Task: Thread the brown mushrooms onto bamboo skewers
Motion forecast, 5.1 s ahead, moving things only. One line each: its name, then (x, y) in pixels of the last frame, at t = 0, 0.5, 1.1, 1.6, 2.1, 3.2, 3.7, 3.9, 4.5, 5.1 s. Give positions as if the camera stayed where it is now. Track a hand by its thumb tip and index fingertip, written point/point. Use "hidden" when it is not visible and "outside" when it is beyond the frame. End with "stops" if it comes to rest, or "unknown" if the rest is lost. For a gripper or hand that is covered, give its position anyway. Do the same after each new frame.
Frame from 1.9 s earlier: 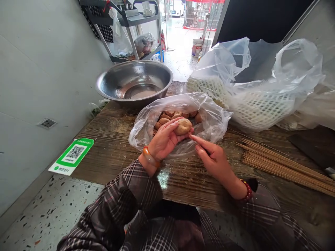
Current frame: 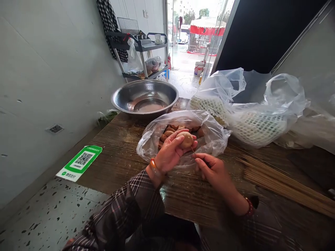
round brown mushroom: (185, 140) (188, 144) (191, 147) (181, 140) (191, 146) (184, 140) (183, 140) (183, 140) (179, 137) (179, 136)
bamboo skewer: (194, 153) (196, 154) (199, 156) (192, 153) (197, 153) (196, 168) (197, 166) (197, 166) (195, 159) (186, 156)
bamboo skewer: hidden hidden hidden hidden hidden hidden hidden hidden (205, 154) (196, 171)
left hand: (186, 136)/(189, 132) (188, 138)/(193, 137) (195, 145)/(198, 142) (183, 134)/(186, 133) (193, 141)/(196, 139) (182, 135)/(189, 133) (181, 135)/(186, 133) (181, 134)/(186, 133) (175, 131)/(182, 127) (175, 130)/(183, 131)
right hand: (195, 159)/(190, 159) (198, 161)/(191, 156) (198, 158)/(194, 164) (195, 160)/(189, 160) (197, 157)/(192, 161) (246, 153)/(244, 152) (252, 157)/(251, 156) (262, 158)/(261, 157) (206, 159)/(201, 151) (187, 162)/(181, 155)

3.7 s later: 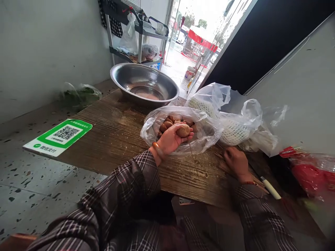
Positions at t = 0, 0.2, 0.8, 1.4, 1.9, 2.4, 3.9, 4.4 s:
bamboo skewer: (192, 153) (192, 152) (190, 147) (184, 144) (184, 144) (185, 143) (182, 140) (182, 140)
bamboo skewer: hidden hidden (198, 144) (191, 156) (192, 157) (195, 156) (184, 140) (183, 140)
left hand: (182, 126)/(187, 125) (182, 125)/(187, 125) (177, 122)/(183, 119) (177, 121)/(184, 123) (178, 121)/(186, 122) (179, 121)/(185, 121) (177, 122)/(181, 121) (177, 122)/(182, 122)
right hand: (226, 152)/(224, 153) (233, 153)/(232, 152) (199, 148)/(195, 142) (185, 148)/(179, 143) stops

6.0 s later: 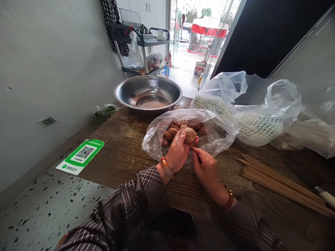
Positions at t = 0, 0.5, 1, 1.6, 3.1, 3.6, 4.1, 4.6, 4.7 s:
round brown mushroom: (188, 135) (186, 135) (181, 136) (180, 135) (186, 139) (184, 137) (205, 131) (200, 135) (196, 138)
small brown mushroom: hidden hidden hidden hidden hidden hidden (185, 138) (180, 126) (178, 125)
bamboo skewer: (191, 146) hidden hidden hidden hidden (188, 149) (208, 144) (202, 147) (200, 150)
bamboo skewer: (193, 146) hidden hidden hidden hidden (192, 146) (211, 142) (206, 146) (203, 149)
left hand: (186, 131)/(188, 129) (185, 132)/(187, 128) (185, 128)/(186, 128) (185, 128)/(186, 129) (186, 128)/(191, 129) (183, 126)/(189, 128) (187, 136)/(187, 132) (179, 126)/(181, 125) (175, 123)/(176, 119)
right hand: (194, 153)/(189, 149) (189, 148)/(185, 147) (186, 151)/(182, 150) (186, 154)/(181, 151) (188, 152)/(184, 152) (190, 151)/(188, 149) (208, 145)/(203, 144) (203, 148)/(198, 147) (200, 151)/(195, 151)

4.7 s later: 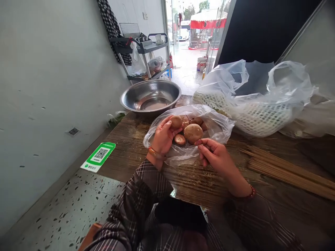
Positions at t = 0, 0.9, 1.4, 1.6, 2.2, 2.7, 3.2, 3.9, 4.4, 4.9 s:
round brown mushroom: (193, 132) (186, 139) (187, 139) (184, 142) (185, 141) (186, 141) (187, 139) (188, 138) (183, 138) (179, 136)
small brown mushroom: (176, 122) (171, 122) (174, 124) (170, 127) (171, 127) (175, 129) (179, 130) (179, 127) (175, 128) (172, 126)
bamboo skewer: (198, 144) (192, 147) (193, 147) (191, 150) hidden hidden hidden hidden (191, 146) (187, 145)
bamboo skewer: (202, 143) (195, 145) (195, 145) (193, 148) hidden hidden hidden hidden (194, 145) (190, 143)
left hand: (172, 121)/(174, 117) (168, 118)/(169, 116) (170, 120)/(172, 119) (166, 118)/(171, 121) (166, 118)/(172, 119) (170, 120)/(176, 121) (176, 122)/(181, 123) (171, 120)/(182, 121) (172, 120)/(179, 121) (169, 119)/(175, 120)
right hand: (197, 145)/(195, 145) (192, 151)/(189, 149) (192, 150)/(188, 149) (191, 152)/(187, 150) (192, 152)/(191, 137) (193, 150)/(191, 136) (193, 149)/(192, 135) (192, 147)/(194, 134) (192, 151)/(190, 145) (192, 153)/(189, 146)

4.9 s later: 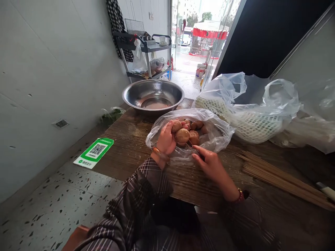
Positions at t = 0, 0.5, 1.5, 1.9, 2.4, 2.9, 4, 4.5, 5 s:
round brown mushroom: (182, 137) (196, 131) (188, 121) (206, 118) (205, 116) (181, 131) (162, 139) hidden hidden
small brown mushroom: (176, 126) (194, 123) (186, 117) (199, 109) (198, 107) (172, 123) hidden hidden hidden
bamboo skewer: (189, 146) (204, 148) (194, 134) (207, 130) (205, 128) (188, 148) (167, 161) hidden hidden
bamboo skewer: (192, 144) (208, 146) (197, 133) (209, 130) (207, 128) (190, 147) (170, 158) hidden hidden
clear plastic bag of mushrooms: (190, 133) (190, 133) (201, 130) (206, 128) (206, 128) (192, 135) (196, 139) stops
left hand: (174, 119)/(180, 121) (165, 114)/(172, 116) unknown
right hand: (193, 154)/(190, 147) (203, 154)/(201, 151) (196, 139)/(194, 137) (216, 133)/(210, 132) (216, 134)/(209, 132) (195, 153)/(190, 150) (167, 162)/(167, 166) (202, 154)/(196, 149) (199, 158)/(197, 162)

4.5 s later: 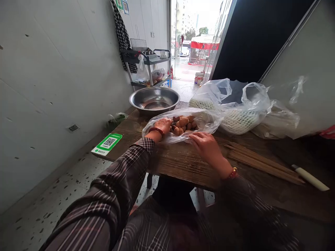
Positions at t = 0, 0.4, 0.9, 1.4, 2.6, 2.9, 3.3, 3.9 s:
large brown mushroom: hidden hidden hidden hidden (200, 137) (195, 137) (192, 133) (187, 132)
left hand: (172, 128)/(172, 127) (178, 118)/(174, 121) unknown
right hand: (192, 141)/(188, 138) (191, 147)/(191, 151) (191, 147)/(191, 150) (192, 148)/(192, 152) (237, 140)/(233, 138) (226, 139)/(226, 140) (226, 139)/(227, 139) (226, 128)/(225, 127)

